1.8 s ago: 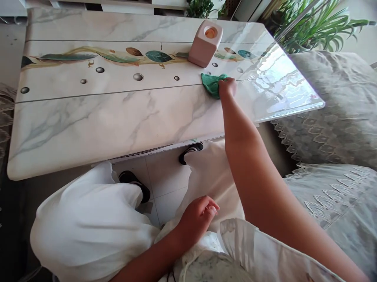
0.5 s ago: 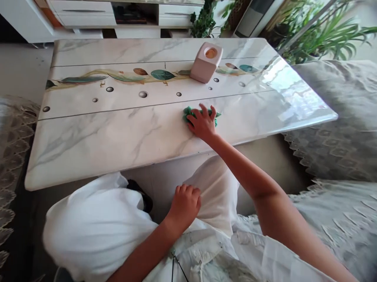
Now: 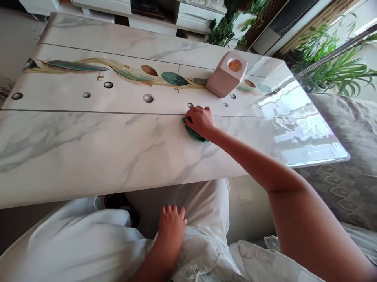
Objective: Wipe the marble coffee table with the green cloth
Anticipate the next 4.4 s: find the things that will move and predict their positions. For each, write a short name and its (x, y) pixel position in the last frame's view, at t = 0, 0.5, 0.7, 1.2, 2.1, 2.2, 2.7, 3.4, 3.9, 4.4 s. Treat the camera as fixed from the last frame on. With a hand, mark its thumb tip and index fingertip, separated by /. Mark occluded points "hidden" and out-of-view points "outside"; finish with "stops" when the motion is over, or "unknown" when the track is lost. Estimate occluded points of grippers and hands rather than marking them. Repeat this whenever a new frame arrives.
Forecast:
green cloth: (196, 129) (172, 92) (179, 101) (174, 92) (200, 156) (198, 156) (194, 156) (201, 129) outside (189, 125)
left hand: (181, 219)/(182, 211) (179, 214)/(180, 204) (172, 210)/(174, 201) (170, 207)/(173, 196) (178, 209)/(179, 198) (179, 210)/(179, 199) (179, 213)/(180, 200) (171, 203)/(169, 197) (171, 193)/(168, 188) (185, 202)/(182, 194)
right hand: (188, 118)/(186, 120) (167, 87)/(167, 89) (173, 98)/(172, 99) (166, 90)/(165, 90) (187, 157)/(187, 157) (188, 154)/(188, 155) (192, 146)/(192, 148) (221, 98)/(211, 102) unknown

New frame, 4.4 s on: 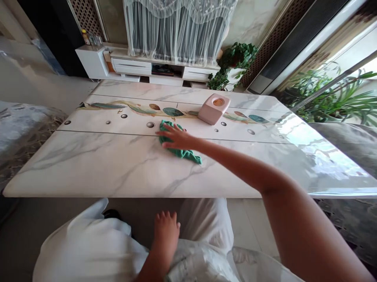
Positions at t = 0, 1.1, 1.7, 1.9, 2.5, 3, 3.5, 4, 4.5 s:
green cloth: (180, 144) (152, 121) (145, 107) (135, 147) (119, 133) (153, 107) (94, 170) (177, 115) (146, 182)
left hand: (177, 224)/(176, 217) (173, 226)/(175, 216) (169, 223)/(170, 216) (171, 223)/(173, 214) (163, 221)/(164, 210) (163, 223)/(162, 211) (163, 220)/(165, 213) (154, 225)/(157, 213) (165, 230)/(168, 218)
right hand: (163, 141)/(158, 130) (143, 128)/(142, 125) (136, 112)/(136, 109) (125, 154)/(120, 152) (108, 148)/(106, 144) (138, 99)/(141, 99) (89, 180)/(83, 181) (171, 108)/(172, 105) (144, 207)/(138, 198)

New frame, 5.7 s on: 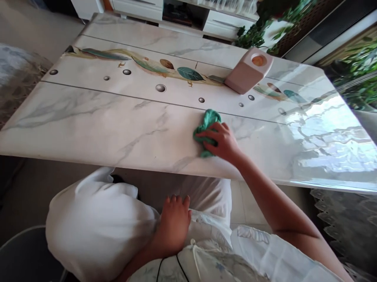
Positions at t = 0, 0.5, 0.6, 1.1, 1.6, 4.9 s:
green cloth: (207, 132) (205, 152) (205, 152) (204, 155) (203, 132) (208, 103)
left hand: (187, 210)/(187, 198) (193, 207)/(195, 208) (195, 202)/(201, 202) (207, 136)/(203, 132) (202, 114)/(197, 114) unknown
right hand: (203, 140)/(196, 134) (215, 158)/(211, 131) (229, 158)/(228, 128) (206, 136)/(203, 126) (200, 110)/(199, 113) (219, 77)/(213, 87)

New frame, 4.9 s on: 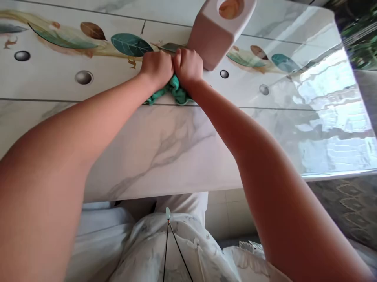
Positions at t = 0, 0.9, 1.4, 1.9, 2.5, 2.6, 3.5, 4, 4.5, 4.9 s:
green cloth: (171, 89) (205, 118) (148, 41) (128, 35) (144, 142) (147, 142) (147, 130) (145, 118) (143, 106) (139, 84)
right hand: (175, 49)/(174, 64) (319, 117)/(282, 126) outside (263, 72)/(266, 66) (218, 165)/(207, 151) (178, 137)/(176, 114) (148, 102)/(148, 80) unknown

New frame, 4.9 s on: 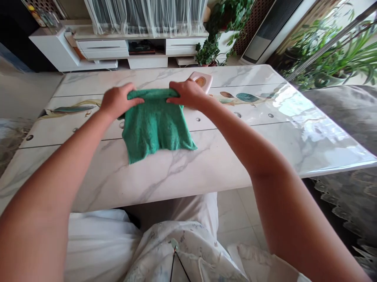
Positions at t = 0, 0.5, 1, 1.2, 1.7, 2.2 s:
green cloth: (157, 125) (162, 171) (159, 155) (160, 149) (158, 169) (150, 116)
left hand: (142, 102)/(133, 94) (125, 204)/(120, 202) (149, 165)/(148, 151) (155, 159)/(156, 145) (146, 174)/(155, 165) (144, 119)/(144, 116)
right hand: (166, 101)/(173, 94) (202, 197)/(211, 189) (171, 166)/(170, 147) (164, 156)/(161, 142) (167, 173)/(163, 166) (153, 119)/(153, 117)

